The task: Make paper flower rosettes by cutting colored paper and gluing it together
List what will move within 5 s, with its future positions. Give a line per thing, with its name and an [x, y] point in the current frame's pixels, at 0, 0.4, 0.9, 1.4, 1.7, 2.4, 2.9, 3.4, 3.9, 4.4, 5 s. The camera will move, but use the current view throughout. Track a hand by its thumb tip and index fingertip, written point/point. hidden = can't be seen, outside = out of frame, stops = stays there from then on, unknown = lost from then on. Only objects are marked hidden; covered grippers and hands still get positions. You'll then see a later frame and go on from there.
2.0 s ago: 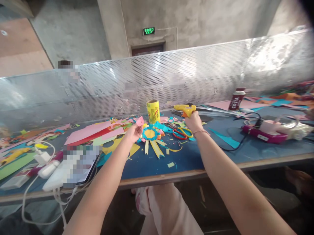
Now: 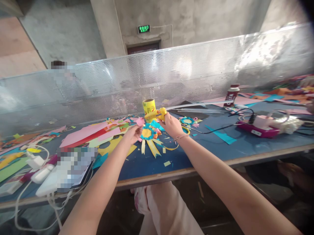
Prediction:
yellow hot glue gun: [157, 114] [158, 114] [162, 112] [183, 121] [185, 124] stops
small pink paper strip: [140, 121] [140, 121] [141, 122] [146, 124] [151, 127] [154, 130] [154, 130] [154, 131] [154, 131] [154, 130] [147, 124]
left hand: [141, 123]/[141, 121] [141, 123]/[141, 122] [141, 124]/[140, 124] [145, 124]/[145, 124] [148, 127]/[149, 127] [151, 128]/[153, 128] [152, 128]/[153, 128] [151, 128]/[153, 128] [152, 128]/[154, 129] [152, 128]/[153, 129] [146, 125]/[146, 125]
right hand: [160, 119]/[163, 118] [161, 119]/[164, 118] [163, 117]/[168, 115] [183, 122]/[187, 119] [162, 118]/[162, 118] [154, 126]/[156, 125] [155, 125]/[156, 124] [156, 125]/[156, 124] [155, 125]/[157, 126] [155, 125]/[157, 124] [172, 116]/[172, 115]

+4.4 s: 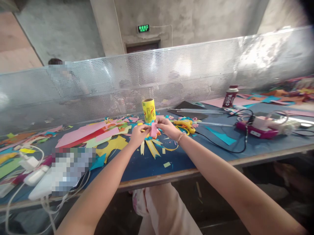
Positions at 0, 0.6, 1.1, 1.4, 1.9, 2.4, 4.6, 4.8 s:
yellow hot glue gun: [185, 124] [185, 124] [184, 123] [183, 118] [173, 108] [162, 113] [184, 121] [193, 124]
small pink paper strip: [154, 131] [146, 124] [140, 122] [140, 122] [144, 125] [147, 127] [138, 121] [138, 121]
left hand: [152, 128]/[153, 129] [145, 125]/[146, 125] [140, 123]/[140, 123] [140, 124]/[140, 124] [142, 128]/[142, 127] [144, 130]/[144, 129] [137, 122]/[135, 122] [138, 124]/[137, 123]
right hand: [155, 125]/[156, 124] [171, 117]/[171, 116] [181, 127]/[183, 126] [183, 123]/[184, 122] [170, 114]/[176, 113] [163, 119]/[166, 116] [174, 118]/[177, 116] [153, 125]/[154, 122]

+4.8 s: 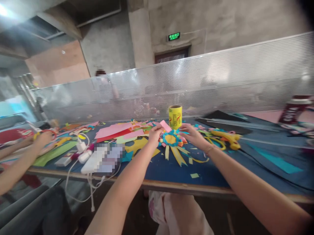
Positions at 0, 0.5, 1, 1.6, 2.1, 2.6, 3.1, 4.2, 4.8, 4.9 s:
small pink paper strip: [165, 126] [171, 128] [188, 123] [206, 114] [196, 121] [196, 122] hidden [197, 120] [188, 127] [188, 128]
blue and yellow paper rosette: [170, 139] [170, 139] [172, 140] [174, 136] [174, 134] [178, 130] [178, 129] [170, 122] [170, 124] [170, 125]
left hand: [165, 129]/[164, 128] [169, 128]/[168, 129] [167, 139]/[160, 137] [169, 135]/[164, 123] [170, 136]/[170, 129] [166, 130]/[169, 131] [164, 129]/[167, 129] [165, 126]/[159, 122] [165, 128]/[161, 125] [165, 128]/[161, 126]
right hand: [180, 133]/[181, 130] [174, 132]/[174, 132] [187, 127]/[190, 128] [206, 119]/[208, 121] [200, 121]/[202, 123] [199, 124]/[197, 124] [197, 126]/[194, 126] [203, 120]/[207, 122] [188, 127]/[192, 129] [187, 128]/[191, 128]

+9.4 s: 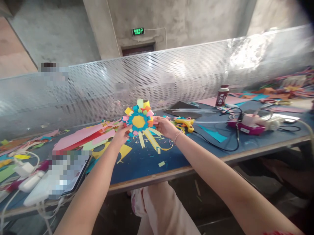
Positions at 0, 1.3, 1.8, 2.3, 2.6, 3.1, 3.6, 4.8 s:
blue and yellow paper rosette: [139, 121] [139, 128] [138, 128] [138, 134] [138, 136] [136, 141] [139, 142] [140, 142]
right hand: [154, 121]/[153, 118] [157, 120]/[153, 121] [155, 128]/[145, 128] [151, 135]/[145, 139] [150, 139]/[143, 138] [146, 142]/[142, 142] [146, 140]/[144, 143] [145, 139]/[143, 141]

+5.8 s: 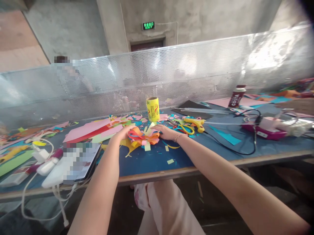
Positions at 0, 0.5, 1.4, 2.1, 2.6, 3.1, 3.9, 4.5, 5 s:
blue and yellow paper rosette: [144, 136] [146, 132] [149, 115] [148, 113] [149, 118] [148, 118] [150, 118] [143, 116] [142, 130]
right hand: [159, 134]/[150, 129] [154, 131]/[152, 128] [158, 118]/[157, 119] [165, 113]/[159, 116] [161, 116]/[159, 118] unknown

